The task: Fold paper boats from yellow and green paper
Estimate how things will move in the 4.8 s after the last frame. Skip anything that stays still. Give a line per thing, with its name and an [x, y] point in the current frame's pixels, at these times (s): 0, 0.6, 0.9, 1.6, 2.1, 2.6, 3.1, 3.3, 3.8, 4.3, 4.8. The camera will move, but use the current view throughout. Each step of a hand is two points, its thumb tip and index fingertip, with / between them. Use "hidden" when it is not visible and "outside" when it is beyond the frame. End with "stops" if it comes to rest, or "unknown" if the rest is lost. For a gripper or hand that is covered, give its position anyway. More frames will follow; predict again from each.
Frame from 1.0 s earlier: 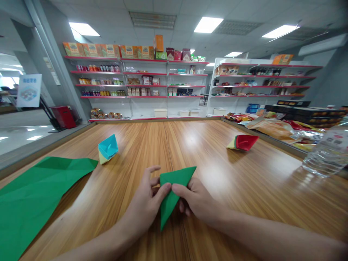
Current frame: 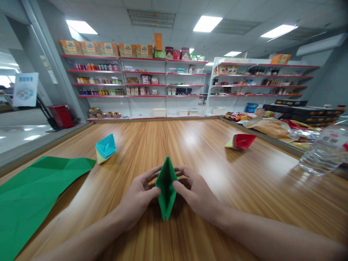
green paper boat: [167, 188] [167, 179] [167, 177] [166, 186] [167, 191] [166, 193] [167, 187] [164, 189] [167, 191] [165, 190] [156, 176]
left hand: [166, 188]/[168, 164] [159, 181]/[165, 166] [159, 183]/[172, 178] [170, 184]/[171, 187] [168, 183]/[168, 192] [167, 183]/[167, 192] [164, 182]/[165, 187] [165, 188]/[168, 189] [169, 190]/[178, 192] [162, 175]/[165, 170] [137, 158]/[141, 157]
right hand: [174, 182]/[170, 175] [176, 174]/[167, 183] [179, 183]/[163, 178] [166, 208]/[163, 196] [166, 210]/[166, 207] [165, 203]/[169, 211] [167, 194]/[170, 198] [173, 186]/[171, 175] [172, 185]/[167, 186] [178, 169]/[179, 177] [174, 177]/[173, 180]

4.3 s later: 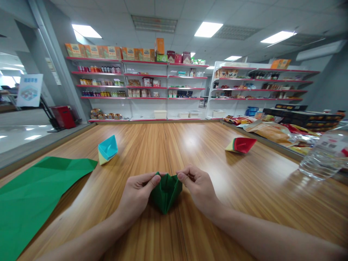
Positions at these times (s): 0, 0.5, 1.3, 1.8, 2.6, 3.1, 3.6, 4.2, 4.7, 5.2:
green paper boat: [166, 192] [157, 178] [155, 173] [167, 203] [171, 194] [164, 191] [166, 186] [168, 199] [170, 183] [168, 165]
left hand: [163, 177]/[166, 173] [138, 160]/[143, 159] [158, 171]/[158, 165] [173, 186]/[175, 192] [178, 196]/[172, 173] [165, 178]/[169, 188] [166, 179]/[167, 173] [169, 183]/[181, 187] [164, 183]/[163, 179] [146, 168]/[148, 167]
right hand: [179, 172]/[179, 180] [175, 179]/[173, 182] [168, 192]/[175, 190] [169, 186]/[173, 201] [170, 184]/[175, 203] [175, 180]/[177, 198] [174, 181]/[179, 197] [171, 182]/[177, 195] [177, 174]/[182, 187] [185, 172]/[185, 153]

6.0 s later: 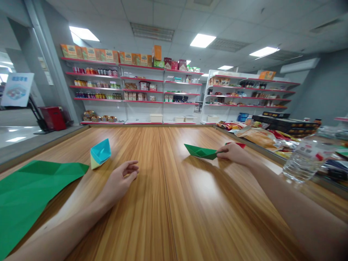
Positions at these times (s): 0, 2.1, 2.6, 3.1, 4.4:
creased green paper sheet: [30, 197] hidden hidden [184, 182] [157, 185]
right hand: [217, 155]/[216, 155] [203, 159]/[200, 161] [198, 162]/[195, 165] [200, 152]/[185, 162] [182, 182]/[175, 172]

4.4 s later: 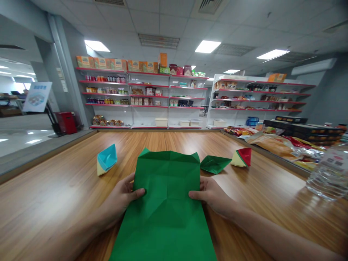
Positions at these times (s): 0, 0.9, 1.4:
left hand: [148, 189]/[150, 174] [148, 189]/[151, 180] [147, 181]/[149, 187]
right hand: [191, 195]/[183, 183] [190, 193]/[186, 191] [191, 184]/[191, 188]

